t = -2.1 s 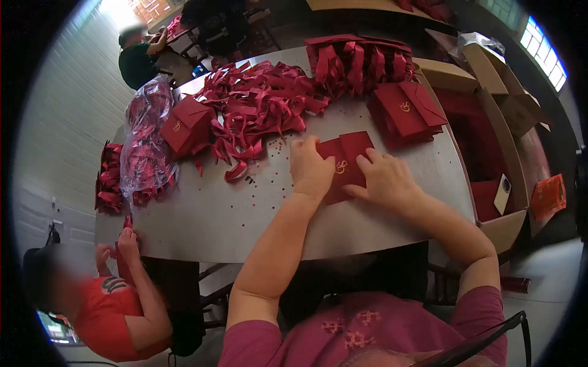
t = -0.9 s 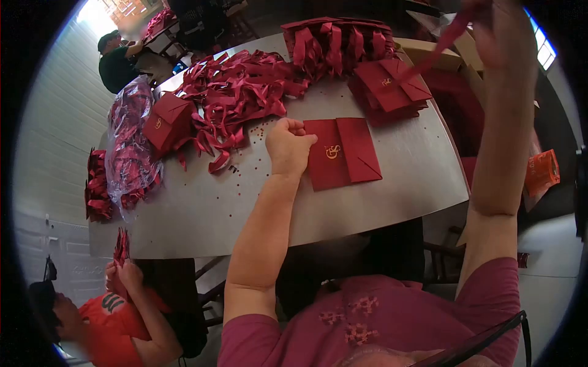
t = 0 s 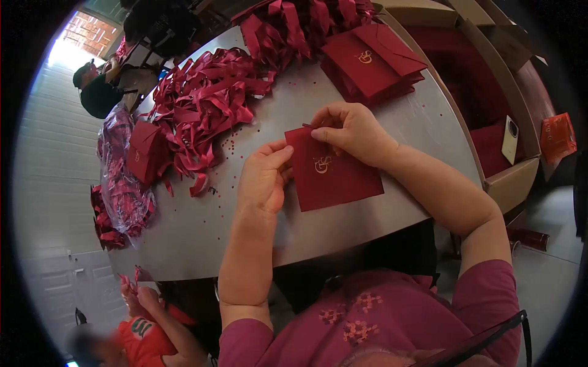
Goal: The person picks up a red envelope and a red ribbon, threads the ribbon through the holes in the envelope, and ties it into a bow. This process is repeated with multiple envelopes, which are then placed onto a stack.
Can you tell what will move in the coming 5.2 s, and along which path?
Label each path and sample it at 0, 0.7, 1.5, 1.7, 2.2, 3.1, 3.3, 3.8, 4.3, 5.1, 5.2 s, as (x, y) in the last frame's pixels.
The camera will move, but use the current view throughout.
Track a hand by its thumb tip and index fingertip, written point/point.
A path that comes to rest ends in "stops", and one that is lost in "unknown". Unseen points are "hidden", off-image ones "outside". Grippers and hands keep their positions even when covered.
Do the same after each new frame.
red paper gift envelope with gold logo: (334, 166) (328, 168) (324, 167) (323, 167) (325, 173) (327, 174) (327, 175) (331, 173) (336, 170) (341, 172) (344, 168)
red satin ribbon: (322, 126) (316, 139) (312, 143) (312, 147) (312, 152) (312, 148) (311, 148) (310, 146) (313, 143) (401, 152) (407, 156)
left hand: (289, 145)/(292, 139) (290, 145)/(282, 128) (277, 134)/(275, 130) (270, 136)/(271, 133) (282, 137)/(282, 133) (288, 140)/(287, 127) (286, 147)/(285, 137) (289, 145)/(286, 139) (288, 145)/(292, 136) (292, 146)/(297, 134) (292, 146)/(299, 133)
right hand: (316, 133)/(316, 130) (312, 142)/(312, 141) (309, 147)/(306, 146) (311, 150)/(310, 149) (311, 155)/(308, 150) (314, 151)/(312, 150) (312, 150)/(313, 147) (314, 147)/(316, 143) (319, 140)/(321, 139) (322, 154)/(320, 150) (317, 148)/(318, 144)

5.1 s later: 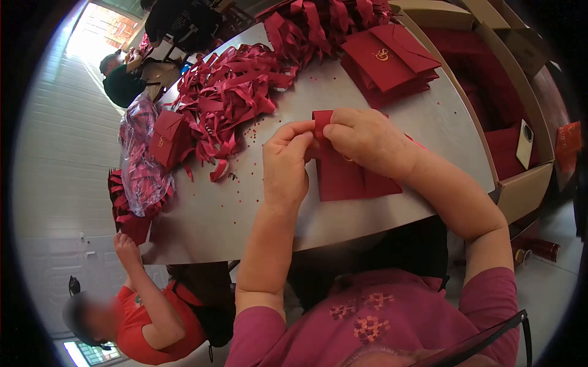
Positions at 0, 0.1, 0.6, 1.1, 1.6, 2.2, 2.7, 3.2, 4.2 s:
red paper gift envelope with gold logo: (356, 160) (359, 156) (361, 162) (348, 161) (347, 159) (336, 148) (332, 150) (333, 145) (340, 141)
red satin ribbon: (413, 142) (419, 146) (404, 148) (394, 141) (372, 134) (379, 124) (331, 122) (351, 107) (352, 104)
left hand: (311, 133)/(315, 123) (311, 133)/(317, 122) (322, 140)/(323, 123) (316, 132)/(314, 118) (304, 137)/(307, 131) (289, 130)/(292, 126) (300, 146)/(296, 151) (298, 148)/(300, 140) (307, 149)/(304, 147)
right hand: (339, 141)/(337, 137) (334, 136)/(335, 132) (337, 134)/(341, 136) (336, 139)/(323, 124) (349, 140)/(326, 111) (474, 161)/(450, 124) (329, 138)/(327, 134) (329, 154)/(324, 149) (325, 152)/(323, 147)

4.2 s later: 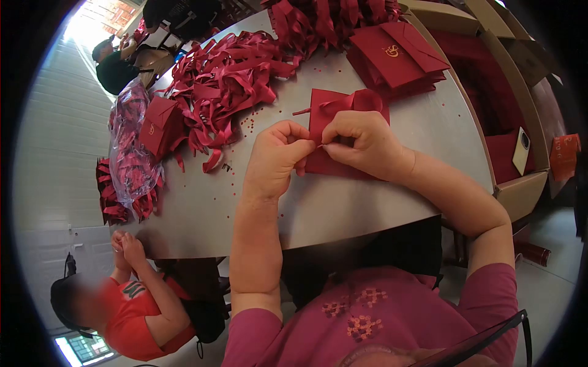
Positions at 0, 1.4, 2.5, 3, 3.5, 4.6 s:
red paper gift envelope with gold logo: (347, 136) (365, 135) (367, 143) (367, 143) (366, 142) (387, 151)
red satin ribbon: (363, 98) (393, 114) (375, 111) (359, 130) (359, 125) (315, 170)
left hand: (312, 142)/(308, 139) (323, 151)/(332, 148) (321, 164)/(321, 163) (316, 142)/(314, 139) (301, 143)/(297, 141) (233, 144)/(239, 140)
right hand: (331, 146)/(329, 141) (397, 107)/(407, 106) (380, 107)/(369, 91) (367, 123)/(351, 96) (370, 115)/(354, 94) (378, 182)/(374, 174)

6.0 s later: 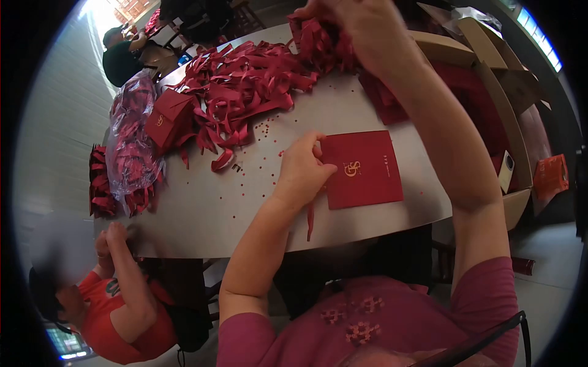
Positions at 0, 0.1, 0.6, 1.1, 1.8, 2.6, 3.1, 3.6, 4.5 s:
red paper gift envelope with gold logo: (362, 169) (363, 169) (359, 154) (359, 150) (357, 148) (352, 149) (352, 149) (359, 149) (367, 158)
red satin ribbon: (311, 217) (310, 214) (312, 198) (318, 186) (330, 193) (323, 199) (314, 200) (325, 182) (333, 192)
red satin ribbon: (301, 37) (363, 59) (366, 136) (357, 133) (351, 140) (344, 122) (343, 125) (338, 129) (343, 142)
left hand: (331, 170)/(325, 144) (332, 168)/(323, 141) (333, 145)/(319, 133) (331, 134)/(325, 130) (325, 130)/(317, 119) (326, 127)/(314, 114) (330, 132)/(323, 115) (329, 129)/(327, 119) (337, 141)/(342, 125)
right hand: (296, 11)/(292, 6) (398, 11)/(392, 4) (371, 136)/(367, 133) (361, 134)/(360, 128) (359, 143)/(356, 137) (344, 126)/(344, 126) (346, 129)/(344, 128) (349, 135)/(345, 127) (348, 141)/(352, 134)

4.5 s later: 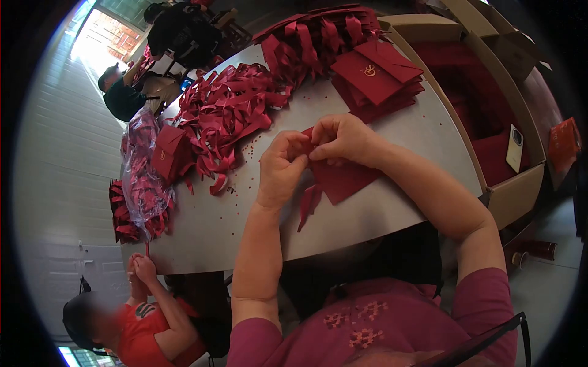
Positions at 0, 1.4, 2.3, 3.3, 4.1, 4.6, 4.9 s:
red paper gift envelope with gold logo: (338, 165) (324, 167) (331, 165) (330, 163) (320, 136) (318, 142) (319, 144)
red satin ribbon: (308, 204) (287, 201) (293, 204) (285, 163) (278, 141) (275, 133) (274, 133)
red satin ribbon: (311, 154) (368, 162) (335, 143) (311, 148) (312, 118) (316, 119) (318, 119)
left hand: (306, 154)/(307, 138) (292, 155)/(288, 141) (293, 155)/(297, 146) (306, 186)/(292, 185) (293, 153)/(285, 148) (299, 165)/(296, 149) (299, 169)/(297, 147)
right hand: (315, 152)/(319, 145) (464, 184)/(454, 179) (318, 161)/(315, 154) (322, 162)/(317, 157) (325, 161)/(323, 156) stops

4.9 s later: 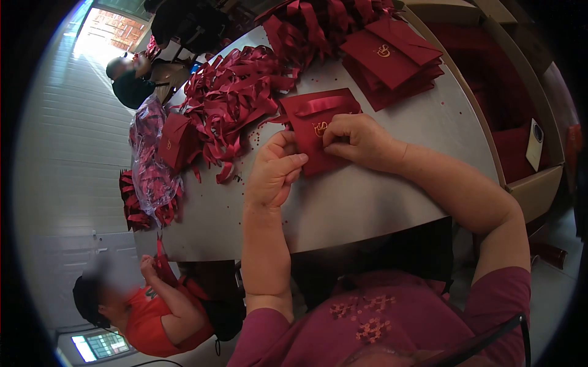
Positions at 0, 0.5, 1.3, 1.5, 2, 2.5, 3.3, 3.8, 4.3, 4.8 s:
red paper gift envelope with gold logo: (326, 131) (328, 130) (314, 126) (313, 121) (315, 128) (319, 113) (327, 123) (323, 126) (320, 141) (313, 150)
red satin ribbon: (277, 120) (280, 123) (262, 160) (259, 160) (259, 156) (272, 127) (279, 128) (277, 131) (269, 152) (273, 160)
red satin ribbon: (325, 104) (316, 107) (300, 109) (299, 108) (301, 109) (309, 97) (338, 108) (326, 107) (331, 116) (322, 133)
left hand: (304, 159)/(302, 135) (301, 145)/(298, 137) (308, 147)/(303, 141) (308, 145)/(303, 141) (299, 143)/(299, 138) (299, 146)/(303, 134) (305, 149)/(308, 149) (306, 154)/(311, 150) (294, 176)/(299, 171) (288, 183)/(287, 184)
right hand: (332, 150)/(332, 145) (329, 152)/(327, 147) (317, 144)/(314, 141) (311, 152)/(302, 145) (298, 149)/(294, 143) (310, 140)/(317, 130) (332, 86)/(338, 81) (326, 107)/(329, 103) (328, 104)/(333, 95) (313, 126)/(309, 112)

